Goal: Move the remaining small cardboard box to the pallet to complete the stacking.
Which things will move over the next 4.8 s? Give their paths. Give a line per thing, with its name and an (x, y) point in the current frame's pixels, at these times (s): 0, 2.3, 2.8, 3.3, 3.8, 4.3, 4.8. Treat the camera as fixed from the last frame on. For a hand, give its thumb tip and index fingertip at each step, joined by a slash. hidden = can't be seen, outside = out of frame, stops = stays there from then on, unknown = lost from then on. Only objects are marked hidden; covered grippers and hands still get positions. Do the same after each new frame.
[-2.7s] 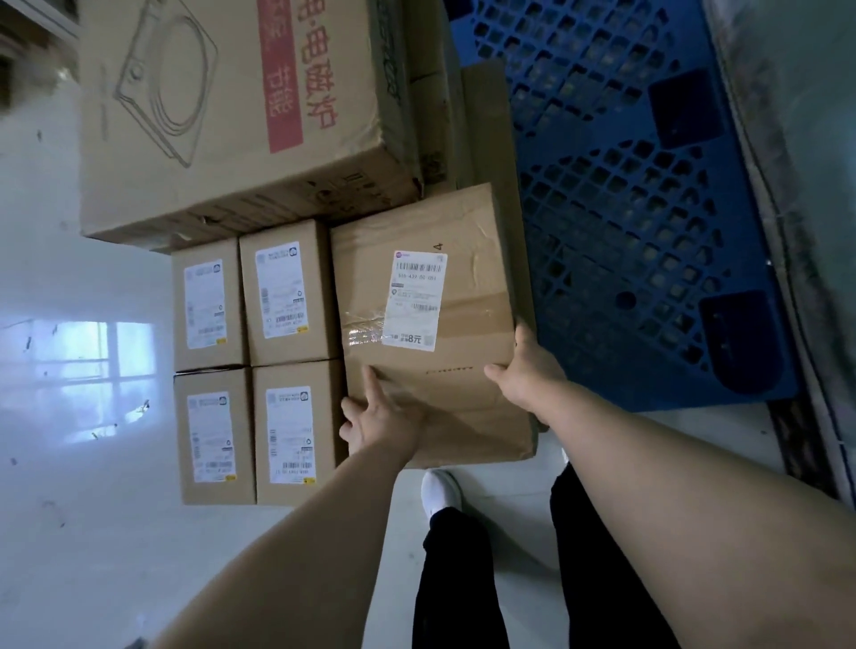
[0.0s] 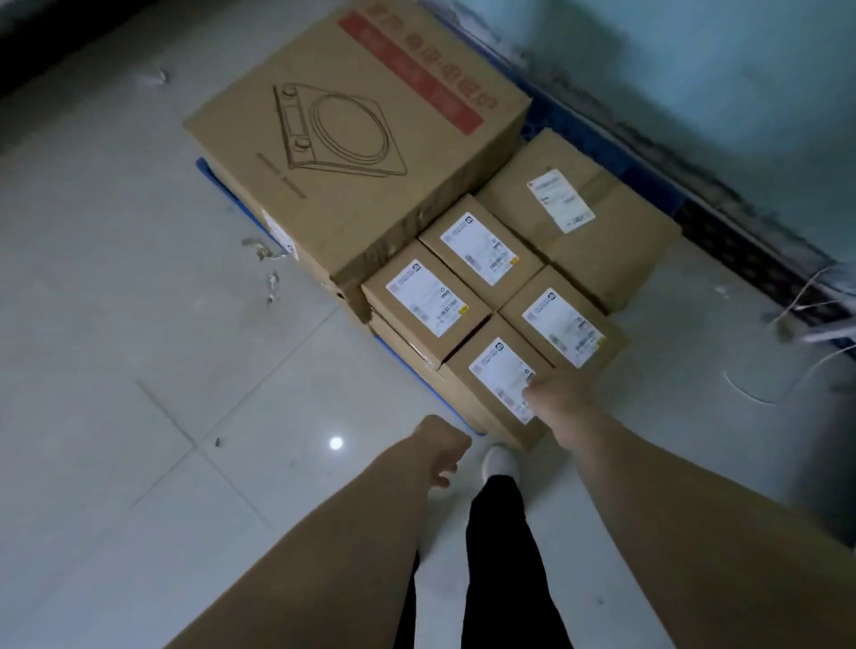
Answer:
left hand: (460, 440)/(455, 443) outside unknown
right hand: (535, 395)/(525, 393) (164, 178)/(178, 182) unknown

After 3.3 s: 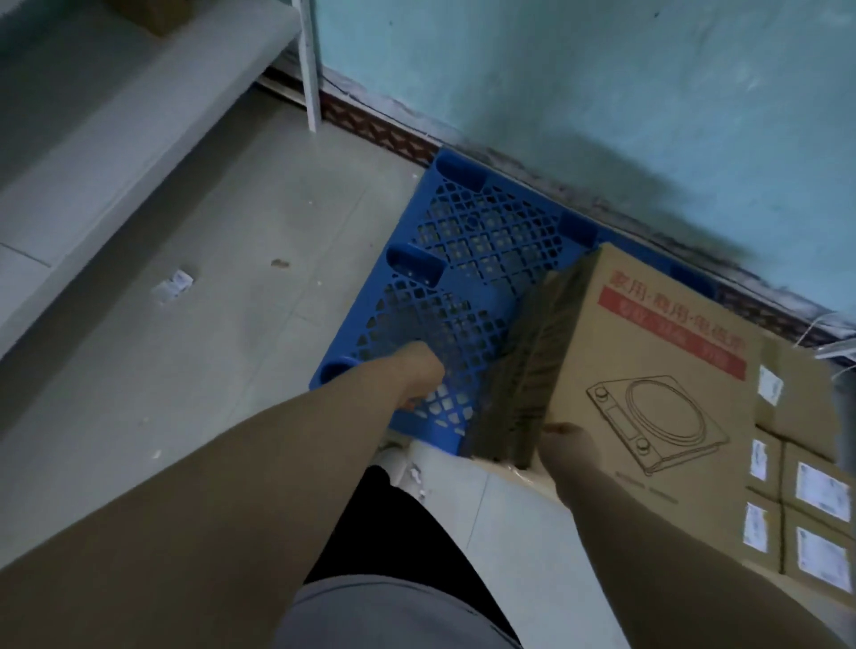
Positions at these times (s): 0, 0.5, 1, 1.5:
left hand: (435, 371)/(438, 374) (515, 308)/(506, 301) (558, 380)/(549, 361) (555, 371)/(551, 355)
right hand: (537, 438)/(538, 435) (524, 405)/(558, 401) (518, 452)/(565, 405) (524, 460)/(567, 402)

